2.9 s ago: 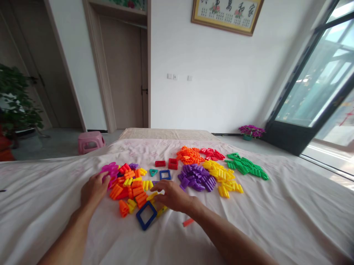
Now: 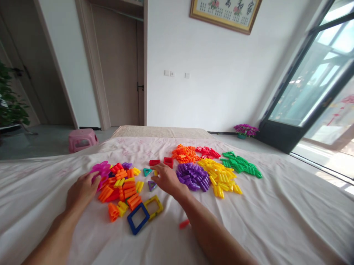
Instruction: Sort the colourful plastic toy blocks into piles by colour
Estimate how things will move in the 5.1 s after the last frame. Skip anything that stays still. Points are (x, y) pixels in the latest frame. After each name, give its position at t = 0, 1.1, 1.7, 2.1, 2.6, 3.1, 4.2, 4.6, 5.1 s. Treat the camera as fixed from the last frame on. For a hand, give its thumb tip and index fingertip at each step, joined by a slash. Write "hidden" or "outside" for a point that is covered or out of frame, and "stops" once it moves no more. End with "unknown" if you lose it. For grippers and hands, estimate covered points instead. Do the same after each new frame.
yellow ridged block: (139, 186) (139, 186) (142, 188) (164, 167) (215, 157) hidden hidden hidden hidden
orange ridged block: (134, 201) (134, 201) (134, 201) (134, 201) (134, 201) (134, 201) (177, 156) hidden hidden
right hand: (153, 178)/(150, 169) (151, 180)/(147, 174) (140, 195)/(141, 185) (162, 171)/(163, 165) (213, 157)/(216, 154) (162, 173)/(159, 172) (176, 160)/(177, 152) (173, 160)/(169, 155) (129, 198)/(122, 185)

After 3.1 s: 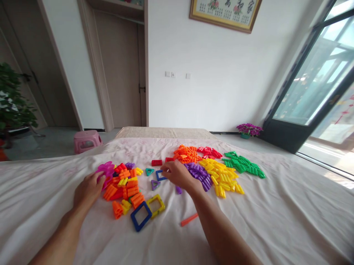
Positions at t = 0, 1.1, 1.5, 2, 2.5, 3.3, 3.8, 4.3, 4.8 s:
orange ridged block: (137, 199) (178, 156) hidden hidden hidden hidden hidden hidden hidden
orange ridged block: (132, 185) (132, 185) (132, 185) (131, 185) (138, 184) (177, 156) hidden hidden hidden
orange ridged block: (133, 191) (133, 191) (133, 191) (133, 191) (133, 191) (133, 191) (133, 191) (139, 182) (183, 153)
right hand: (164, 173)/(160, 171) (177, 160)/(178, 152) (175, 160)/(170, 155) (133, 196)/(125, 184) (142, 186)/(136, 179) (177, 158)/(176, 153) (146, 178)/(141, 175) (141, 186)/(140, 180) (182, 156)/(184, 148)

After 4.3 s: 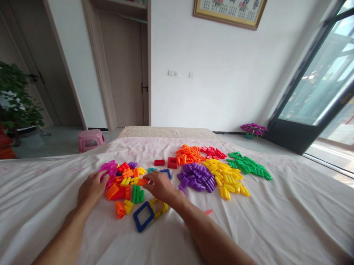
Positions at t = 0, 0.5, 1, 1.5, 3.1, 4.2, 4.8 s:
pink flower-shaped plastic plate: (109, 169) (109, 169) (109, 169) (109, 168) (105, 176) hidden (131, 166)
orange ridged block: (142, 182) (186, 153) hidden hidden hidden hidden hidden
green ridged block: (139, 195) (139, 195) (139, 195) (141, 183) hidden hidden hidden
green ridged block: (136, 189) (136, 189) (136, 189) hidden (144, 179) (236, 158) hidden
left hand: (107, 174)/(106, 172) (107, 174)/(106, 172) (107, 174)/(106, 172) (111, 170)/(111, 166) (140, 179)/(142, 176) unknown
right hand: (144, 186)/(143, 180) (186, 156)/(187, 148) (138, 193)/(143, 187) (146, 187)/(144, 180) (198, 164)/(193, 160) (232, 160)/(232, 156) (150, 185)/(146, 178)

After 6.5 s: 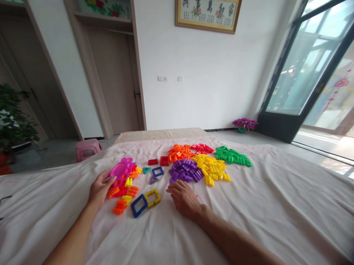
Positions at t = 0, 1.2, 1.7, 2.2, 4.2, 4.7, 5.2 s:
pink flower-shaped plastic plate: (122, 171) (99, 166) (129, 165) (110, 166) (104, 174) stops
orange ridged block: hidden hidden hidden (147, 179) (147, 179) (147, 178) (165, 164)
left hand: (115, 176)/(110, 170) (91, 175)/(92, 169) (119, 169)/(125, 166) (102, 175)/(101, 171) (102, 183)/(102, 181) stops
right hand: (172, 192)/(166, 191) (174, 194)/(170, 196) (174, 194)/(170, 197) (175, 193)/(169, 194) unknown

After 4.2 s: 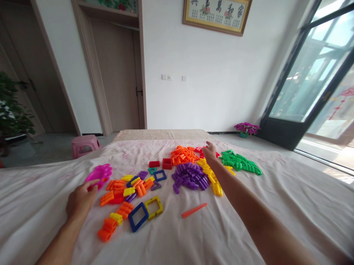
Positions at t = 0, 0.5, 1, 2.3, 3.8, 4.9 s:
orange ridged block: (148, 183) (148, 183) (168, 168) hidden hidden hidden
orange ridged block: (142, 189) (142, 189) (142, 189) (162, 167) hidden hidden
orange ridged block: (139, 189) (139, 189) (139, 189) (139, 189) (175, 155) hidden

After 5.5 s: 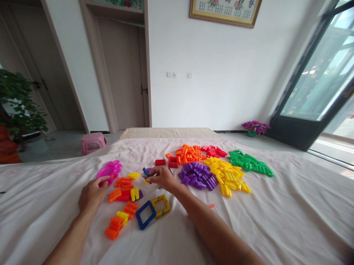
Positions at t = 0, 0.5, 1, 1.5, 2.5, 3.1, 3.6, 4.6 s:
blue square magnetic frame: (148, 173) (165, 160) (164, 174) stops
blue square magnetic frame: (146, 214) (146, 214) (146, 214) (145, 214) (166, 169) (160, 171) (166, 170) (166, 170)
yellow square magnetic frame: (161, 206) (161, 206) (161, 206) (161, 207) (153, 182) (152, 182) hidden hidden
yellow semicircular magnetic frame: (147, 179) (146, 192) stops
yellow ridged block: (135, 194) (135, 194) (135, 194) (135, 194) (135, 194) (135, 194) (133, 196) (145, 175)
right hand: (144, 180)/(148, 178) (164, 167)/(165, 165) (169, 176)/(165, 175) (150, 212)/(144, 197) (165, 175)/(166, 162) (156, 177)/(154, 170) (137, 199)/(134, 194) (146, 176)/(143, 173)

